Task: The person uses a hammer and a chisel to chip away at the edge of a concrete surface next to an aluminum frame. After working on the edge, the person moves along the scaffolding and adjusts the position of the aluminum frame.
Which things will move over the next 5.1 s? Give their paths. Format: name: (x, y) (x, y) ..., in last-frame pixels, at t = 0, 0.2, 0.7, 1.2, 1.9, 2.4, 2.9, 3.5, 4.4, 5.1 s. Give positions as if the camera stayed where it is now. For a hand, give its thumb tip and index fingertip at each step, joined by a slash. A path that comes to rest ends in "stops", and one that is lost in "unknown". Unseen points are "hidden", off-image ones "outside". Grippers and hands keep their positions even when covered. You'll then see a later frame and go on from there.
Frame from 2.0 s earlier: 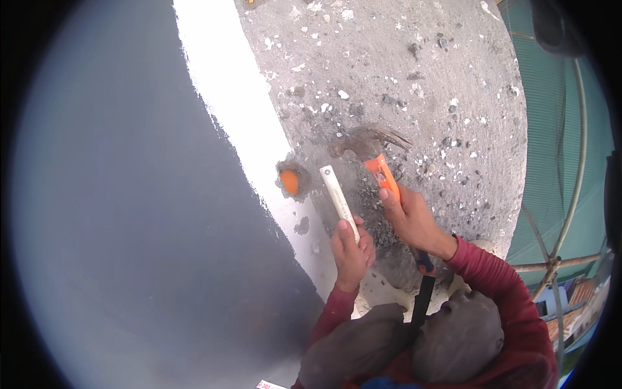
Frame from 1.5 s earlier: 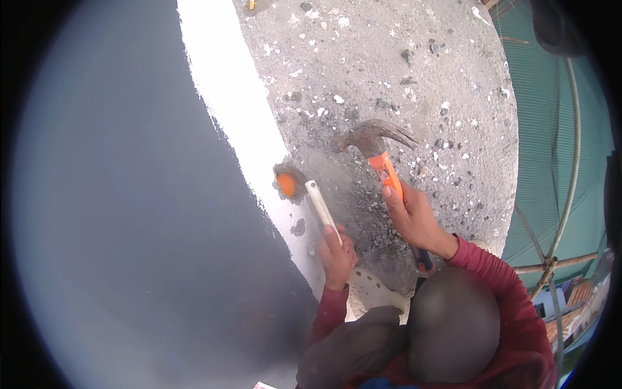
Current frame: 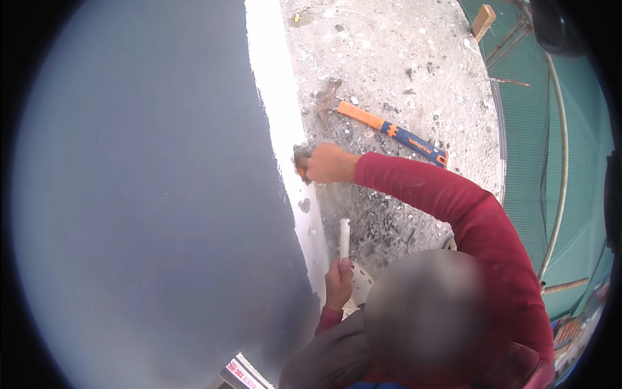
short white pipe: (345, 247) (346, 248) (342, 250) (354, 226) (349, 163) (329, 163) (328, 161) (328, 163) (335, 161) (334, 164)
left hand: (345, 260)/(350, 267) (347, 263)/(351, 268) (343, 265)/(348, 269) (348, 245)/(361, 243) (322, 232)/(334, 224) (341, 249)/(346, 241) (345, 249)/(350, 242) (349, 249)/(353, 242) (345, 245)/(351, 243) (340, 250)/(339, 247)
right hand: (318, 171)/(321, 169) (315, 172)/(316, 169) (315, 171)/(319, 171) (365, 228)/(354, 203) (366, 159)/(372, 151) (338, 152)/(346, 150) (336, 153)/(345, 151) (336, 160)/(347, 156) (343, 154)/(354, 153) (340, 166)/(353, 164)

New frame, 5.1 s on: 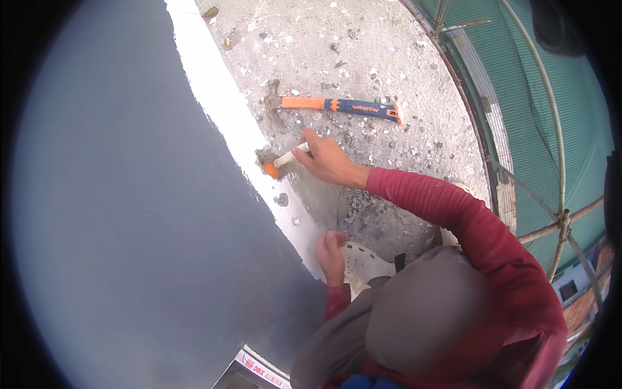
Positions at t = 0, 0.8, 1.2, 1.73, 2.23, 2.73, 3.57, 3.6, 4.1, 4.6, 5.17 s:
claw hammer with orange and blue handle: (328, 104) (322, 103) (332, 147) (357, 138) (364, 244) (349, 387) (242, 376) (237, 377) outside outside (445, 380)
short white pipe: (292, 155) (329, 230) (297, 301) (304, 376) (304, 355) (321, 330) outside outside outside outside (451, 376)
left hand: (332, 233)/(332, 231) (342, 241)/(348, 242) (315, 319)/(327, 319) (318, 387)/(324, 385) (317, 368)/(316, 362) (331, 344)/(351, 348) outside outside outside outside (456, 379)/(447, 369)
right hand: (297, 154)/(310, 149) (347, 114)/(346, 96) (352, 180)/(343, 151) (365, 174)/(371, 140) (363, 275)/(374, 263) outside/(346, 382) unknown

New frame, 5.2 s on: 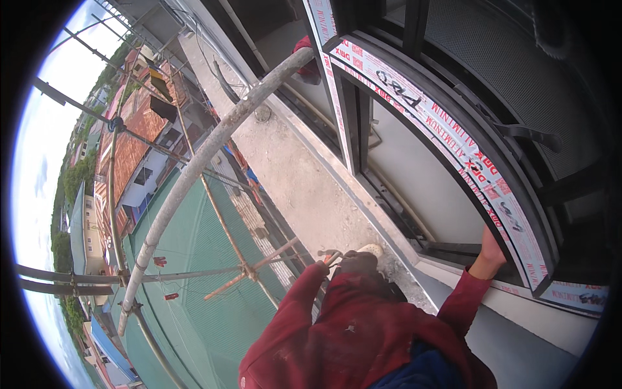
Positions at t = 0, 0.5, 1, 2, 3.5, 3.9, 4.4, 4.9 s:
claw hammer with orange and blue handle: (328, 257) (304, 301) (293, 272) (286, 257) (294, 304) hidden hidden hidden
short white pipe: (328, 260) (314, 265) (300, 270) (293, 248) (298, 288) hidden hidden hidden
left hand: (331, 270)/(330, 257) (311, 304)/(309, 304) (293, 282)/(292, 282) (287, 261)/(285, 262) (300, 299)/(298, 301) (310, 308)/(308, 309) (315, 310)/(313, 312) (326, 328)/(326, 329)
right hand: (532, 230)/(526, 202) (546, 242)/(532, 201) (542, 241)/(531, 210) (510, 217)/(517, 204) (390, 262)/(397, 264) (314, 325)/(294, 311) (303, 312)/(275, 295) (275, 318)/(236, 308)

